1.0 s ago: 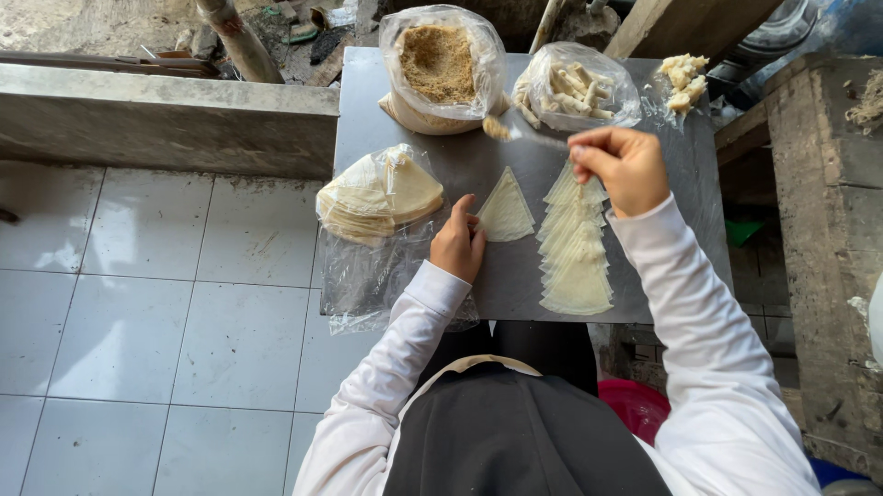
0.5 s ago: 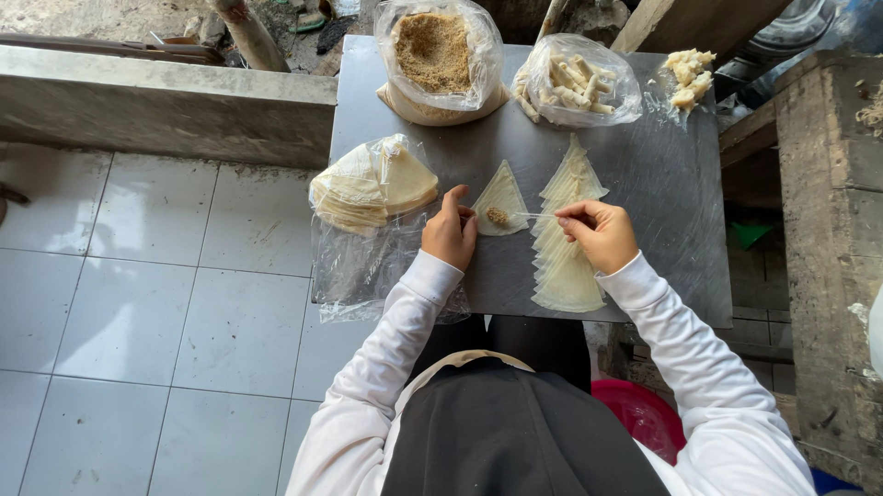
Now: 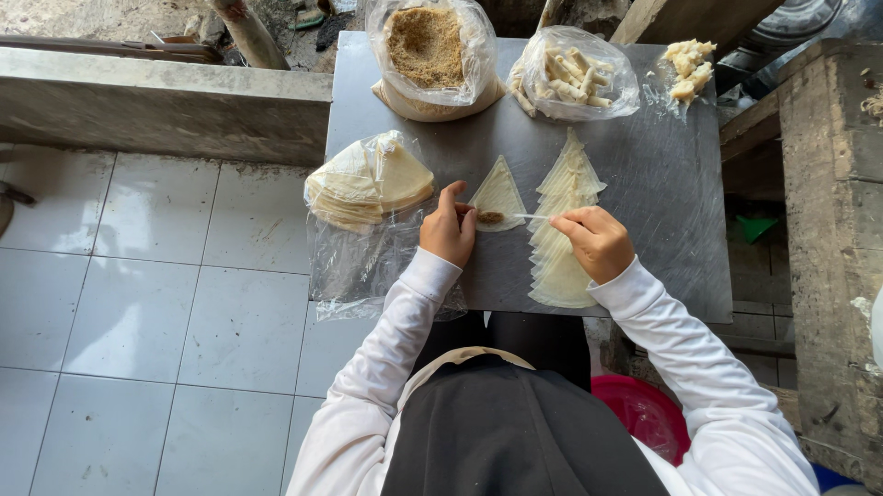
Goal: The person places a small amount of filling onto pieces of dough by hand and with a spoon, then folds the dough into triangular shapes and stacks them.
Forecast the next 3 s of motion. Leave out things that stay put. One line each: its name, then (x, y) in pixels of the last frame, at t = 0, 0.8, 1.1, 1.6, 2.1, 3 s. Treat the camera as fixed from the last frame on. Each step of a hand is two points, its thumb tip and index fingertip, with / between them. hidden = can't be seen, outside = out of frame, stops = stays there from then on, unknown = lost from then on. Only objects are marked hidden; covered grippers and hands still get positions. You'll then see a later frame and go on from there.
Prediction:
clear plastic spoon: (519, 216) (439, 59) (410, 70) stops
triangular dough wrapper: (498, 197) (498, 197) (498, 197) (493, 196) (492, 193) (481, 191)
left hand: (470, 211)/(460, 185) (478, 217)/(465, 185) (479, 216)/(467, 183) (481, 217)/(467, 184) (481, 216)/(467, 183) (449, 245)/(461, 206)
right hand: (567, 223)/(555, 218) (476, 72)/(491, 67) (510, 157)/(519, 149) (509, 222)/(518, 219) (491, 224)/(494, 209) (490, 221)/(479, 211)

